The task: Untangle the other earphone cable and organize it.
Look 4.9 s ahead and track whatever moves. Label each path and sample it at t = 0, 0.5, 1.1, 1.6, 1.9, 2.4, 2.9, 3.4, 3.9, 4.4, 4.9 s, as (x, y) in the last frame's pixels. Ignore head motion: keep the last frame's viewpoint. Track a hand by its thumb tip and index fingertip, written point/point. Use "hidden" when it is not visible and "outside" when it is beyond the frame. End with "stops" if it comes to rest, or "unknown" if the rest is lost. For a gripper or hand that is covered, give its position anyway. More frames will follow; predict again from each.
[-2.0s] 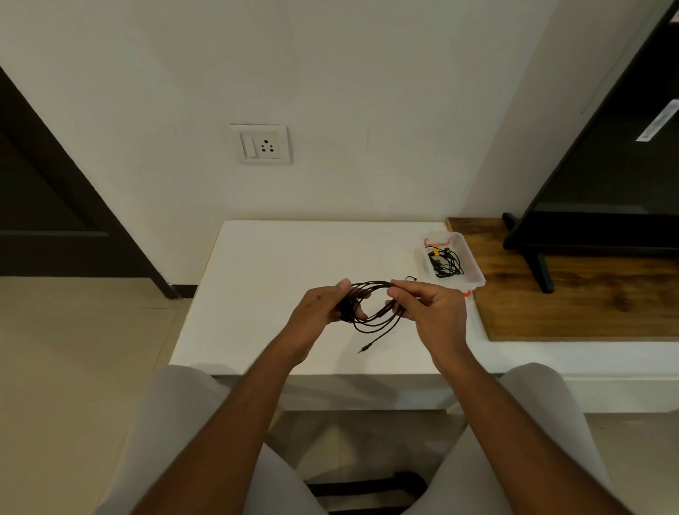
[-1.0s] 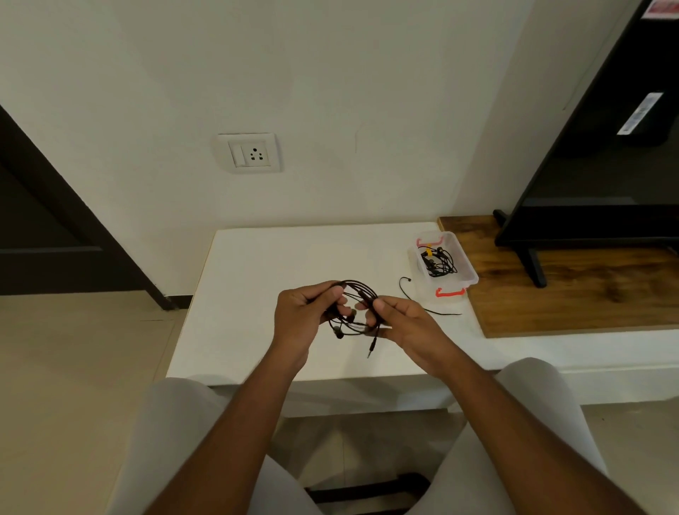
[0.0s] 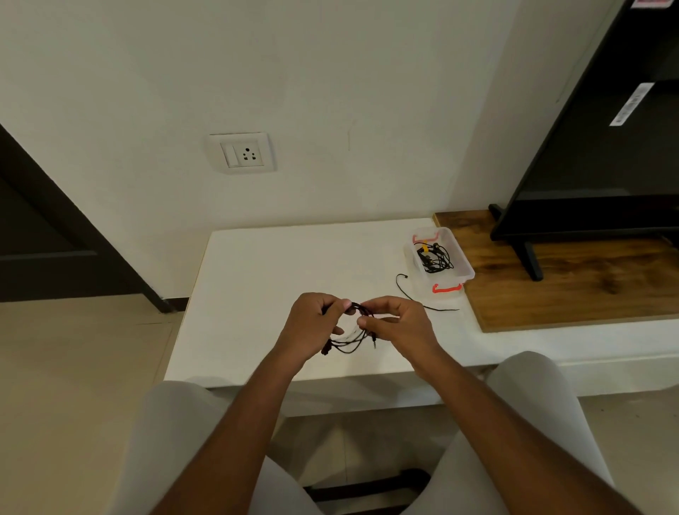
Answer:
black coiled earphone cable: (349, 329) (348, 330) (343, 323) (346, 325) (345, 324) (353, 327) (347, 323) (346, 324) (333, 333) (326, 341) (331, 340)
black zip tie: (418, 303) (418, 303) (411, 305) (390, 314) (393, 295) (387, 270) (362, 290) (361, 291) (339, 302) (338, 301) (345, 299)
left hand: (344, 300)/(352, 314) (343, 302)/(354, 313) (336, 305)/(348, 312) (339, 307)/(353, 311) (338, 304)/(354, 310) (343, 304)/(360, 311) (335, 297)/(353, 287) (348, 307)/(360, 288) (337, 299)/(346, 311) (335, 297)/(338, 324) (337, 296)/(349, 302)
right hand: (360, 320)/(362, 307) (360, 320)/(359, 308) (417, 307)/(420, 307) (397, 314)/(399, 316) (390, 295)/(394, 297) (385, 281)/(382, 283) (356, 305)/(353, 313) (355, 305)/(353, 317) (363, 285)/(362, 280) (356, 292)/(350, 284) (360, 293)/(352, 288)

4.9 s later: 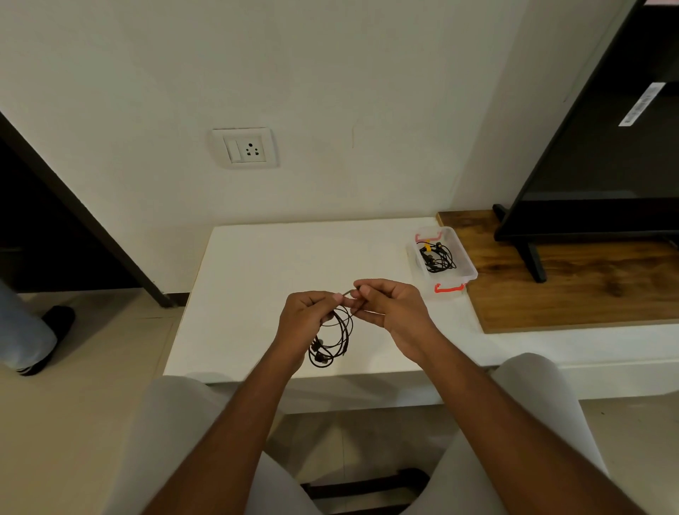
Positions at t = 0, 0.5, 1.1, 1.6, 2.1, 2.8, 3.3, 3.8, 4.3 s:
right hand: (362, 291)/(354, 286) (354, 286)/(345, 282) (350, 288)/(343, 284) (345, 298)/(343, 294) (351, 291)/(344, 287) (352, 291)/(343, 286) (351, 292)/(343, 286) (350, 295)/(345, 290) (355, 304)/(352, 307)

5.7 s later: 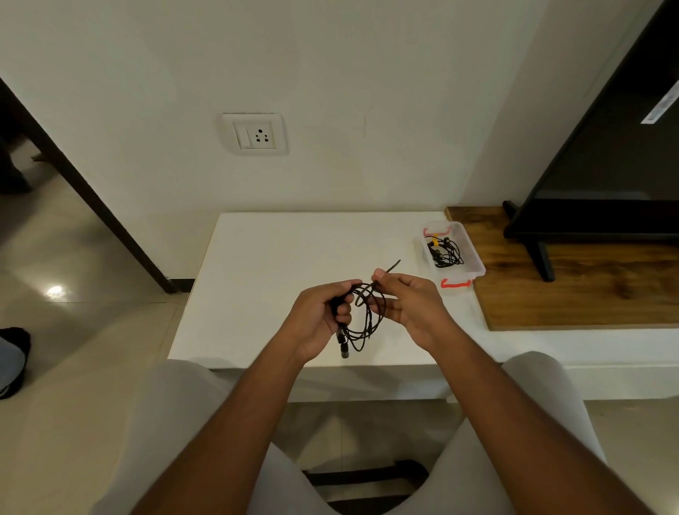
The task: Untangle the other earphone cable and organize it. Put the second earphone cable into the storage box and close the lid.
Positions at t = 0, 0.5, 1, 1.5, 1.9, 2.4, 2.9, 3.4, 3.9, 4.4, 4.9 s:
black coiled earphone cable: (359, 316) (358, 329) (357, 333) (358, 334) (365, 323) (354, 312) (362, 298) (364, 292) (397, 269) (453, 233) (455, 247)
black zip tie: (378, 278) (375, 278) (369, 277) (386, 268) (381, 271) (376, 333) (403, 308) (398, 310) (427, 278) (481, 255) (482, 274)
left hand: (349, 288)/(363, 287) (369, 289)/(363, 309) (354, 294)/(352, 302) (346, 305)/(348, 306) (358, 297)/(362, 292) (343, 289)/(347, 278) (347, 291)/(354, 294) (347, 284)/(351, 282) (381, 260)/(385, 259) (443, 231)/(448, 233) (449, 245)/(444, 245)
right hand: (376, 272)/(371, 282) (366, 278)/(368, 284) (356, 279)/(359, 287) (392, 254)/(393, 263) (388, 266)/(383, 273) (362, 296)/(353, 291) (378, 282)/(372, 276) (379, 280)/(374, 275) (424, 269)/(412, 268) (469, 235)/(471, 231) (469, 248)/(470, 245)

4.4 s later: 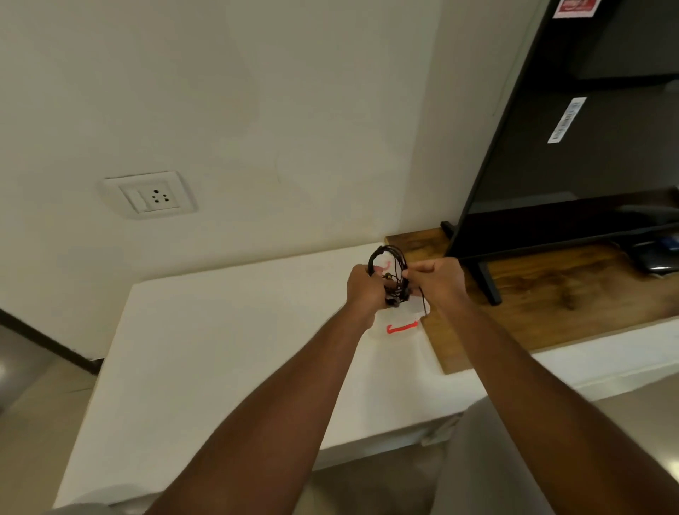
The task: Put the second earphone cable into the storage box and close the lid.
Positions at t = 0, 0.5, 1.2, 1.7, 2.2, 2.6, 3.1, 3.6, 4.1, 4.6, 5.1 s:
black coiled earphone cable: (388, 274) (396, 285) (389, 274) (399, 283) (401, 300) (405, 305) (397, 304) (395, 306) (393, 304) (314, 337) (285, 351)
black zip tie: (421, 294) (428, 311) (394, 309) (396, 310) hidden hidden hidden hidden hidden hidden hidden
clear storage box with red latches: (399, 298) (399, 298) (399, 298) (399, 298) (399, 298) (399, 298) (397, 296) (393, 300) (389, 296) (299, 336) (269, 354)
left hand: (377, 274)/(384, 276) (389, 284)/(385, 284) (385, 266)/(387, 272) (389, 277)/(393, 279) (391, 295)/(394, 303) (401, 294)/(392, 296) (381, 296)/(377, 279) (383, 311)/(352, 283) (372, 299)/(362, 304) (292, 364)/(293, 372) (271, 379)/(274, 385)
right hand: (405, 274)/(407, 268) (410, 285)/(411, 281) (402, 277)/(403, 275) (410, 294)/(415, 287) (399, 306)/(419, 294) (411, 290)/(413, 289) (414, 290)/(412, 288) (413, 300)/(410, 293) (417, 292)/(420, 290) (325, 311)/(315, 307) (315, 317)/(299, 309)

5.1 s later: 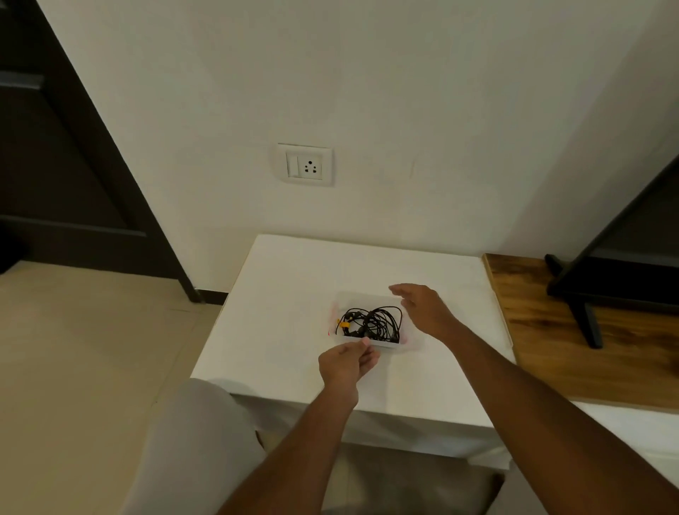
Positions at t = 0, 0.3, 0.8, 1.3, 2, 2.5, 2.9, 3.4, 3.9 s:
clear plastic lid: (470, 311) (470, 311) (477, 318) (391, 286) (365, 306) (374, 315) stops
left hand: (369, 342)/(370, 348) (374, 350)/(372, 347) (380, 348)/(383, 342) (346, 312)/(333, 289) (322, 313)/(326, 323) (333, 318)/(335, 322) (336, 318)/(332, 319) (338, 321)/(338, 324) (334, 317)/(332, 317)
right hand: (414, 303)/(400, 293) (442, 345)/(446, 334) (467, 340)/(466, 326) (427, 315)/(445, 287) (393, 333)/(404, 283) (394, 347)/(414, 296) (398, 341)/(412, 304) (407, 325)/(408, 328) (408, 323)/(414, 326)

